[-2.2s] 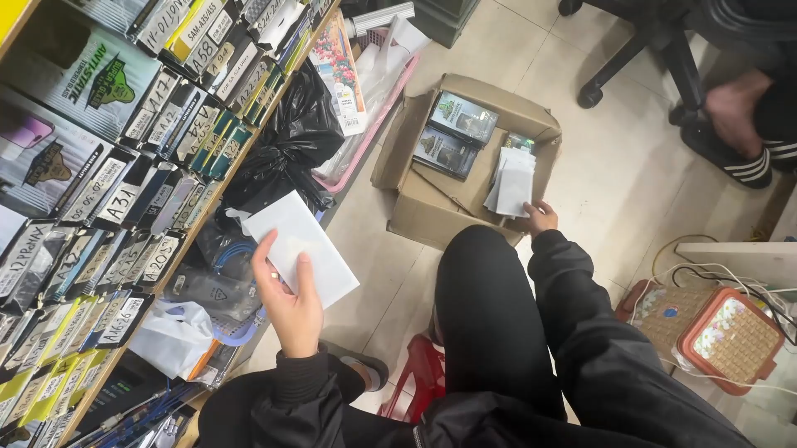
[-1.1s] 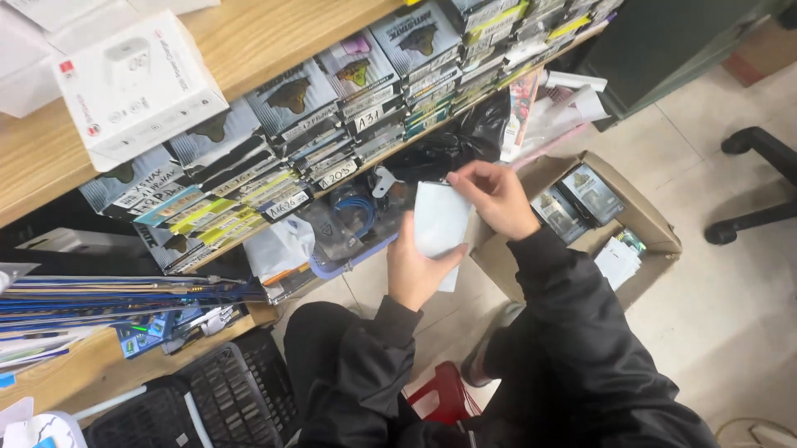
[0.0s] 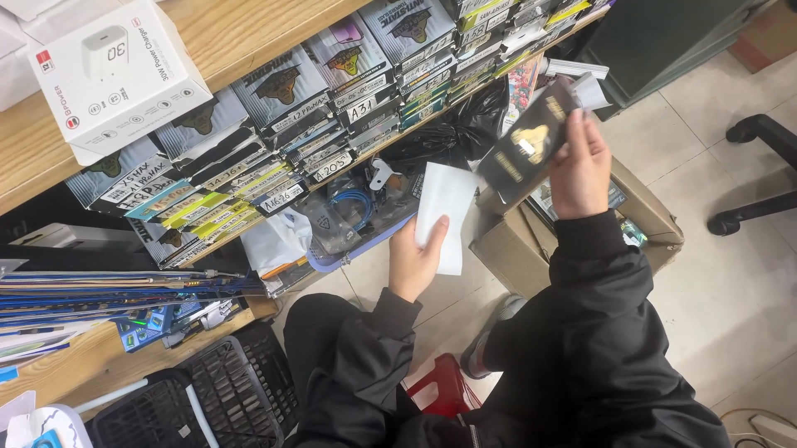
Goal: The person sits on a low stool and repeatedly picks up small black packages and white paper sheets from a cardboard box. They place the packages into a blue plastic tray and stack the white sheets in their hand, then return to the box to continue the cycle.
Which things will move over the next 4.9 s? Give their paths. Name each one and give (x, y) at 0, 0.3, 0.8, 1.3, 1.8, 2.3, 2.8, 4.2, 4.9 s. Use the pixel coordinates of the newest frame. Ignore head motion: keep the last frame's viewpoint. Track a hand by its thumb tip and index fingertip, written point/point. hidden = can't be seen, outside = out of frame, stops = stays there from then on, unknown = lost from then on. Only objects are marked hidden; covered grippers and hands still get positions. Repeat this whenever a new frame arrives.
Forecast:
white paper sleeve: (446, 217) (453, 229) (459, 243) (460, 243) (440, 231) (433, 228) (452, 237) stops
black screen protector with gold logo: (528, 144) (484, 163) (474, 173) (472, 172) (435, 160) (421, 158) (459, 165) stops
left hand: (448, 210)/(442, 218) (456, 219)/(458, 230) (459, 227)/(464, 228) (456, 221)/(462, 230) (432, 212)/(442, 212) (421, 208)/(428, 203) (447, 218)/(455, 221) stops
right hand: (573, 110)/(561, 108) (523, 131)/(513, 136) (505, 133)/(496, 113) (507, 138)/(509, 96) (464, 185)/(438, 163) (445, 210)/(420, 221) (519, 139)/(463, 154) (522, 141)/(463, 166) (480, 169)/(439, 148)

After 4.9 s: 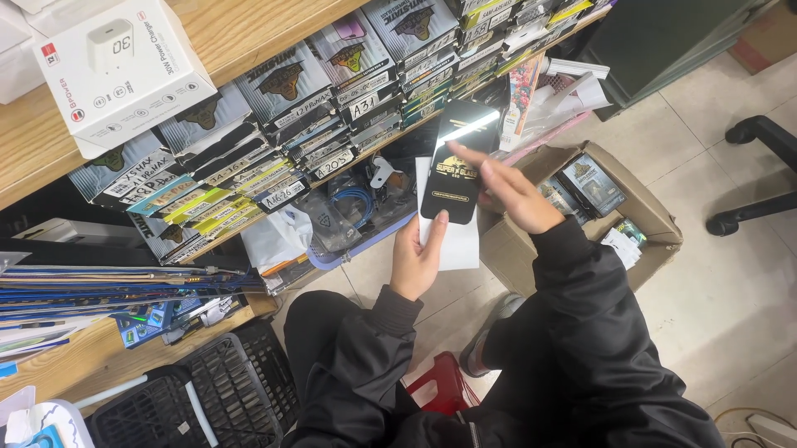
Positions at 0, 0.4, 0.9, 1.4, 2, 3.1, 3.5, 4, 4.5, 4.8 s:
black screen protector with gold logo: (460, 162) (449, 157) (478, 170) (469, 166) (457, 162) (457, 162) (453, 159) (474, 168) (458, 160) (437, 156)
left hand: (447, 214)/(453, 218) (436, 202)/(443, 199) (458, 221)/(463, 230) (452, 217)/(458, 229) (441, 205)/(449, 207) (443, 207)/(451, 220) (438, 204)/(449, 206) (454, 222)/(459, 230) (443, 208)/(450, 216) (426, 202)/(435, 210)
right hand: (483, 166)/(442, 146) (454, 183)/(477, 233) (547, 130)/(493, 131) (505, 147)/(474, 118) (464, 177)/(432, 196) (471, 173)/(437, 161) (460, 190)/(427, 205) (537, 131)/(484, 128) (501, 150)/(473, 129) (469, 178)/(437, 174)

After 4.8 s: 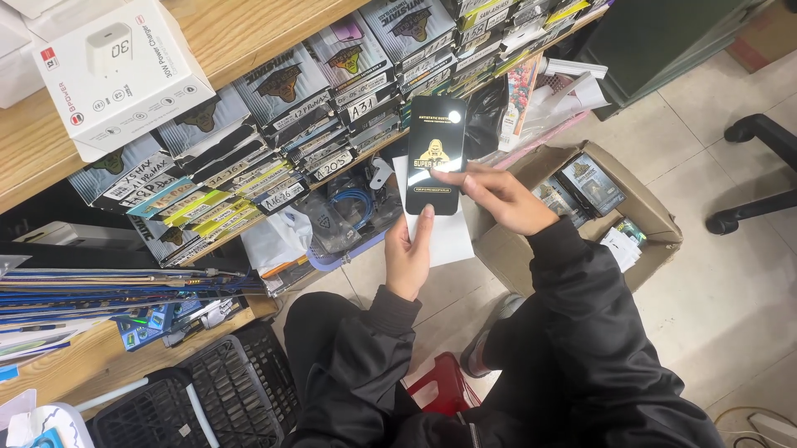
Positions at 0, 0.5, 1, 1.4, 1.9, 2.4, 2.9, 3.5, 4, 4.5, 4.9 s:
white paper sleeve: (442, 228) (442, 228) (443, 230) (452, 234) (457, 238) (454, 237) (442, 230) (450, 235) (464, 245) (456, 239) (445, 233)
black screen protector with gold logo: (436, 156) (436, 155) (439, 156) (454, 159) (468, 165) (462, 163) (435, 157) (455, 160) (481, 175) (465, 167) (443, 161)
left hand: (425, 202)/(435, 209) (428, 203)/(437, 201) (429, 206)/(438, 205) (445, 210)/(453, 217) (452, 215)/(459, 221) (449, 214)/(455, 216) (428, 206)/(437, 210) (441, 205)/(449, 212) (462, 225)/(464, 237) (453, 219)/(457, 229) (433, 200)/(442, 204)
right hand: (467, 178)/(436, 174) (461, 189)/(444, 214) (489, 157)/(451, 191) (537, 131)/(480, 136) (537, 129)/(506, 97) (520, 139)/(489, 105) (449, 185)/(416, 181) (457, 188)/(426, 209) (534, 134)/(485, 124) (490, 158)/(462, 129) (451, 193)/(420, 187)

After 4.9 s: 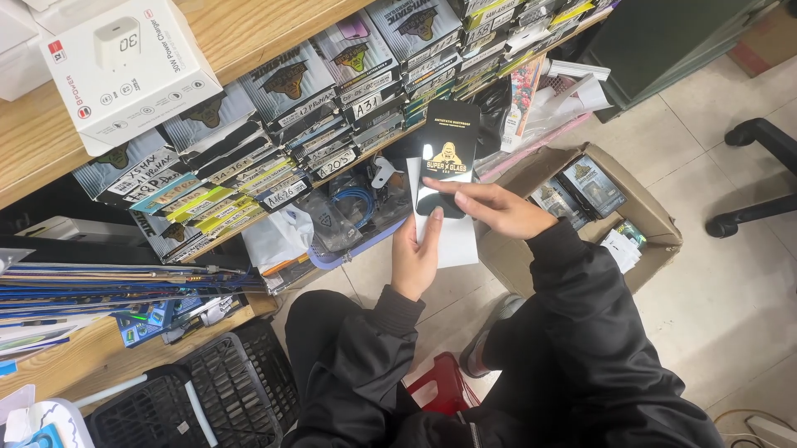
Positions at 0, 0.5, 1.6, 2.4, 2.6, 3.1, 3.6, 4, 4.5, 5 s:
black screen protector with gold logo: (447, 159) (445, 154) (447, 158) (437, 155) (447, 155) (468, 164) (463, 163) (450, 159) (467, 164) (472, 165)
left hand: (436, 198)/(445, 202) (430, 200)/(439, 200) (437, 206)/(446, 212) (427, 201)/(434, 199) (433, 204)/(442, 203) (452, 219)/(457, 223) (450, 216)/(455, 221) (439, 203)/(444, 206) (450, 217)/(455, 220) (459, 219)/(461, 226)
right hand: (454, 192)/(424, 186) (468, 182)/(454, 220) (479, 169)/(452, 141) (471, 183)/(446, 213) (480, 167)/(442, 211) (538, 132)/(492, 112) (498, 153)/(470, 113) (454, 188)/(423, 194) (524, 139)/(480, 136) (467, 168)/(461, 158)

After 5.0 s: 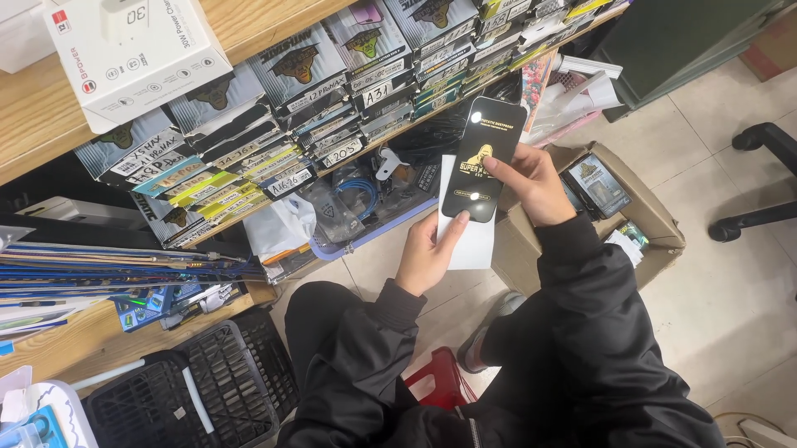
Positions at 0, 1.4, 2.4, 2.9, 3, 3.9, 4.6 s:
white paper sleeve: (468, 233) (462, 223) (457, 232) (455, 231) (455, 233) (449, 230) (607, 207)
black screen protector with gold logo: (483, 159) (508, 135) (480, 160) (473, 169) (471, 173) hidden hidden
left hand: (468, 214)/(469, 221) (444, 206)/(446, 206) (438, 204)/(442, 202) (437, 204)/(439, 202) (436, 202)/(439, 200) (430, 205)/(433, 200) (461, 223)/(462, 208)
right hand: (478, 162)/(472, 153) (499, 144)/(497, 137) (507, 138)/(508, 107) (499, 144)/(501, 111) (496, 145)/(492, 122) (470, 187)/(458, 171) (621, 214)/(618, 200)

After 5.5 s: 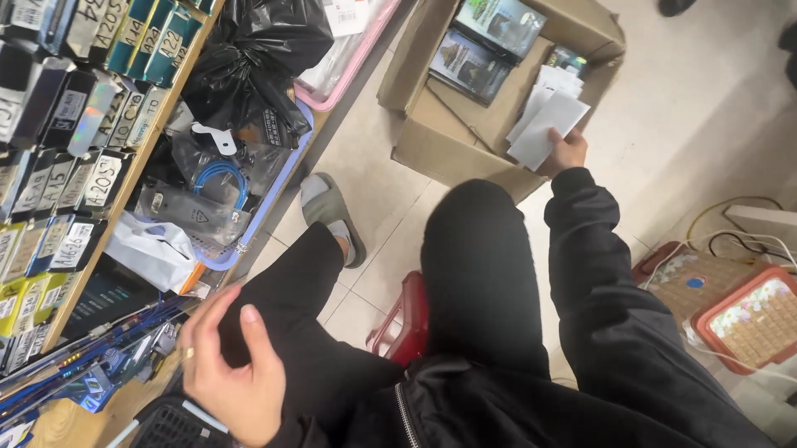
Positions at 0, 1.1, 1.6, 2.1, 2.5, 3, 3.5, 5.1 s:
stack of white paper sleeves: (540, 102) (531, 94) (526, 86) (509, 89) (544, 43) outside outside (185, 274)
small shiny dark package: (564, 66) (564, 66) (564, 66) (564, 66) (564, 66) (564, 66) (564, 66) (513, 79)
left hand: (240, 305)/(236, 294) (215, 292)/(199, 284) (214, 295)/(198, 286) (217, 287)/(203, 277) (212, 299)/(209, 283) (263, 443)/(214, 303) outside/(164, 425) (203, 316)/(198, 276)
right hand: (554, 131)/(556, 124) (525, 104)/(584, 100) (524, 97)/(576, 90) (514, 102)/(551, 88) (592, 65)/(603, 35) (327, 377)/(305, 344) (331, 306)/(297, 319) (501, 112)/(518, 65)

